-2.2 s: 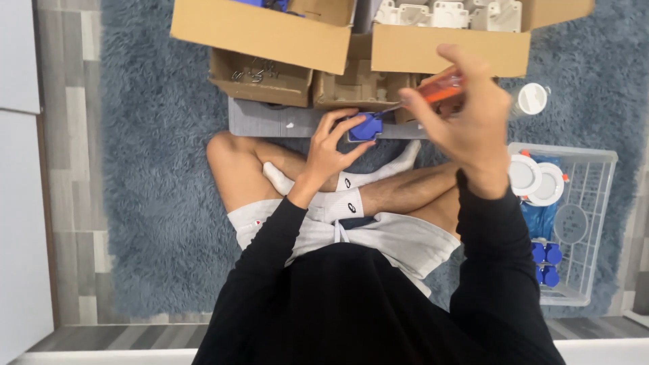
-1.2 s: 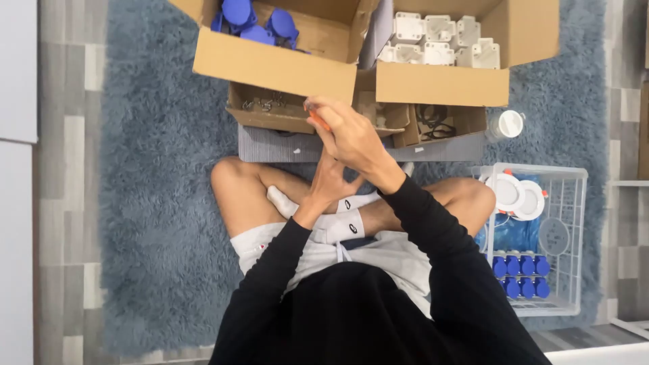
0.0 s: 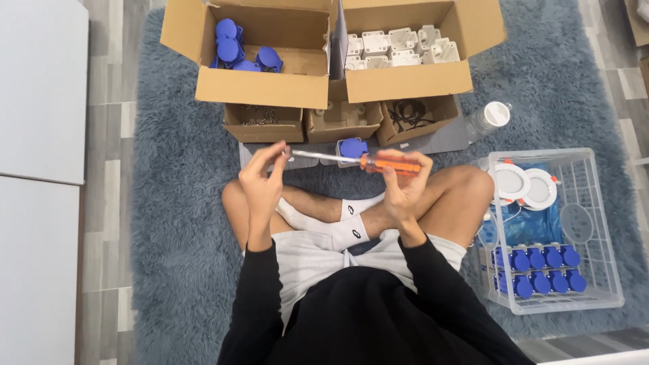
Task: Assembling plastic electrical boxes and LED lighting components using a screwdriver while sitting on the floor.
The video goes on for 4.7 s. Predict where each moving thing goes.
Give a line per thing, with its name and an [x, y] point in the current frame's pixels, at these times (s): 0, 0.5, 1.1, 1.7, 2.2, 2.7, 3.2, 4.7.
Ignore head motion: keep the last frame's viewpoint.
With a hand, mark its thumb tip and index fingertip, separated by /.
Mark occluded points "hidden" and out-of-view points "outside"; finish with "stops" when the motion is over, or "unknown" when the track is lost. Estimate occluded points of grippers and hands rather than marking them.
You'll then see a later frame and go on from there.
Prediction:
orange-handled screwdriver: [367, 162] [382, 217] [381, 236] [389, 240] [413, 215] [419, 128] [397, 128] [393, 128]
small metal screw: [288, 152] [307, 222] [318, 247] [326, 250] [360, 233] [373, 153] hidden hidden
left hand: [288, 154]/[288, 144] [306, 226]/[308, 219] [316, 252]/[322, 247] [324, 252]/[330, 247] [353, 234]/[361, 227] [359, 164]/[350, 138] [363, 161]/[352, 144] [359, 162]/[350, 145]
right hand: [384, 163]/[405, 156] [396, 218]/[414, 203] [394, 241]/[404, 220] [400, 246]/[413, 217] [415, 219]/[442, 191] [417, 130]/[451, 103] [396, 137]/[404, 99] [400, 143]/[387, 90]

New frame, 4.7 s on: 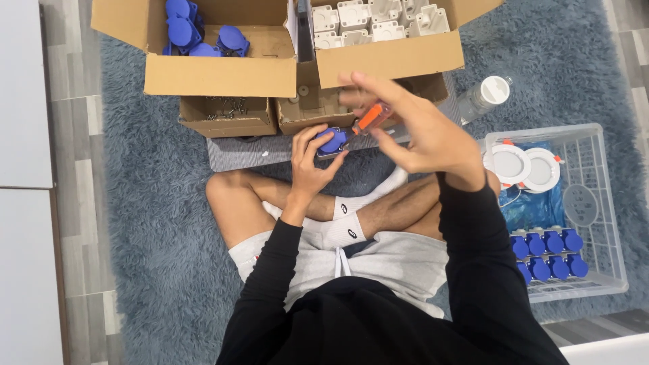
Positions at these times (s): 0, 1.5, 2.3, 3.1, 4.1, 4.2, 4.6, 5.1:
orange-handled screwdriver: [367, 121] [369, 114] [371, 106] [360, 114] [358, 122] [361, 126] [295, 109] [281, 105]
left hand: [344, 151]/[331, 134] [346, 152]/[332, 134] [343, 152]/[331, 135] [343, 153]/[330, 135] [343, 153]/[331, 135] [343, 153]/[331, 136] [345, 157]/[334, 139] [316, 162]/[302, 147]
right hand: [378, 135]/[355, 77] [331, 118]/[360, 74] [335, 101]/[368, 68] [337, 122]/[348, 84] [334, 124]/[347, 84] [342, 130]/[357, 92] [300, 115]/[316, 96] [281, 112]/[286, 94]

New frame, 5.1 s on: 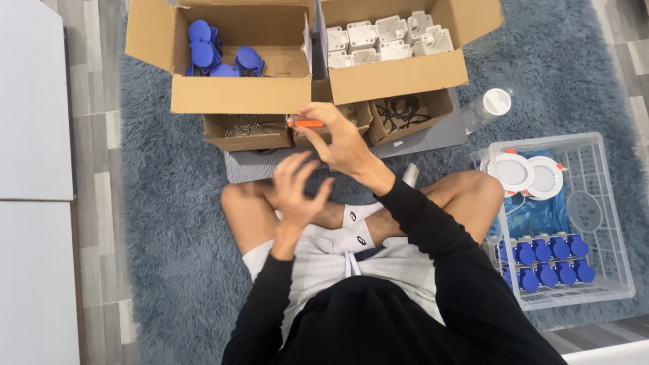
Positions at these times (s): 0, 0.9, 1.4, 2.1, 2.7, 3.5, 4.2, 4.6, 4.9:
orange-handled screwdriver: [300, 123] [353, 122] [358, 114] [373, 140] [398, 162] [297, 168] [324, 146] [339, 148] [339, 148]
small metal screw: hidden [266, 126] [259, 115] [285, 148] [324, 188] [347, 185] hidden hidden hidden
left hand: [331, 174]/[318, 160] [265, 133]/[261, 118] [250, 119]/[252, 111] [280, 155]/[280, 145] [322, 194]/[323, 184] [311, 174]/[270, 146] [333, 157]/[314, 128] [340, 150]/[346, 132] [354, 153]/[349, 128]
right hand: [300, 128]/[305, 112] [372, 121]/[394, 109] [378, 115]/[400, 104] [391, 138]/[415, 125] [408, 162]/[439, 132] [350, 177]/[359, 146] [346, 173]/[354, 150] stops

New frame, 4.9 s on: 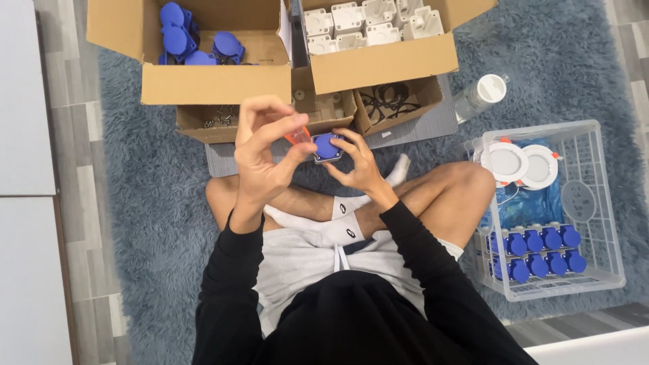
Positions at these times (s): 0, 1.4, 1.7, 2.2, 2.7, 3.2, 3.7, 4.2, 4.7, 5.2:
orange-handled screwdriver: [299, 137] [305, 135] [309, 134] [307, 125] [309, 125] [307, 131] stops
left hand: [316, 143]/[309, 115] [319, 144]/[310, 105] [302, 135]/[311, 103] [312, 132]/[308, 95] [313, 131]/[312, 99] [305, 131]/[310, 97] [299, 133]/[314, 99] [303, 140]/[314, 105] [314, 141]/[311, 101] [315, 141]/[312, 105]

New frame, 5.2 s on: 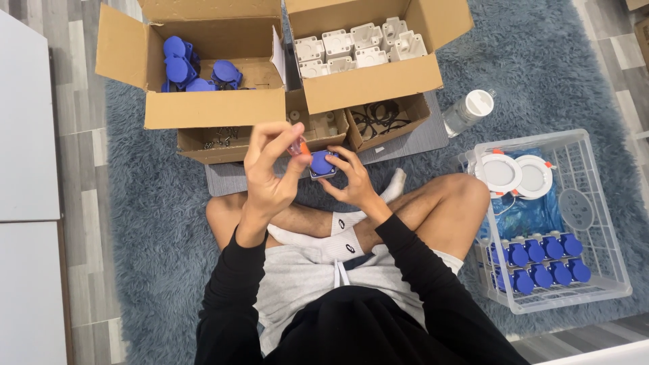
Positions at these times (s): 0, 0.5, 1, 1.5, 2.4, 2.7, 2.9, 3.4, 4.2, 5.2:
orange-handled screwdriver: [300, 148] [299, 150] [296, 150] [297, 150] [294, 143] [297, 148] [296, 148] [297, 149] [258, 149] [181, 158]
left hand: [308, 156]/[303, 124] [303, 155]/[303, 126] [302, 155]/[298, 123] [288, 153]/[299, 120] [297, 150]/[293, 118] [307, 158]/[297, 124] [285, 152]/[294, 119] [294, 155]/[298, 120] [276, 160]/[234, 128] [198, 154]/[150, 160]

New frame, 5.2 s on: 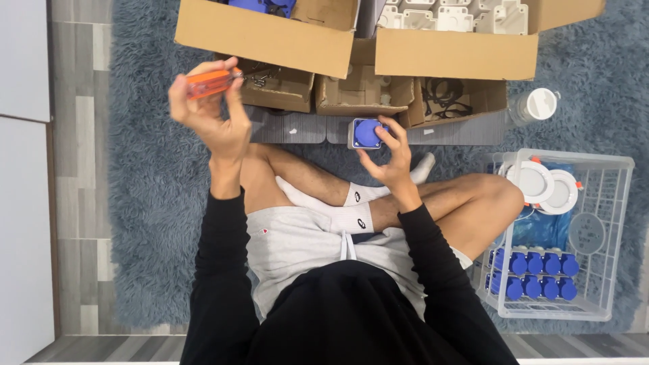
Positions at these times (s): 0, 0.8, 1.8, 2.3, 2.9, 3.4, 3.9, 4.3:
orange-handled screwdriver: [219, 81] [208, 101] [190, 173] [212, 170] [264, 162] [266, 137] [328, 101] [381, 105]
white socket box with blue cap: [366, 134] [368, 135] [387, 145] [387, 145] [387, 145] [376, 137] stops
small metal screw: hidden [267, 85] [303, 121] [333, 138] [372, 151] [362, 141] [373, 133] hidden
left hand: [236, 78]/[183, 78] [221, 93]/[138, 105] [197, 166]/[93, 214] [215, 167]/[113, 191] [266, 160]/[175, 168] [281, 129]/[211, 130] [338, 111]/[308, 71] [392, 127]/[395, 81]
right hand: [359, 149]/[378, 128] [360, 148]/[378, 127] [307, 126]/[301, 109] [345, 139]/[344, 127] [371, 148]/[373, 140] [363, 151]/[366, 139] [358, 151]/[361, 152] [358, 153]/[361, 154]

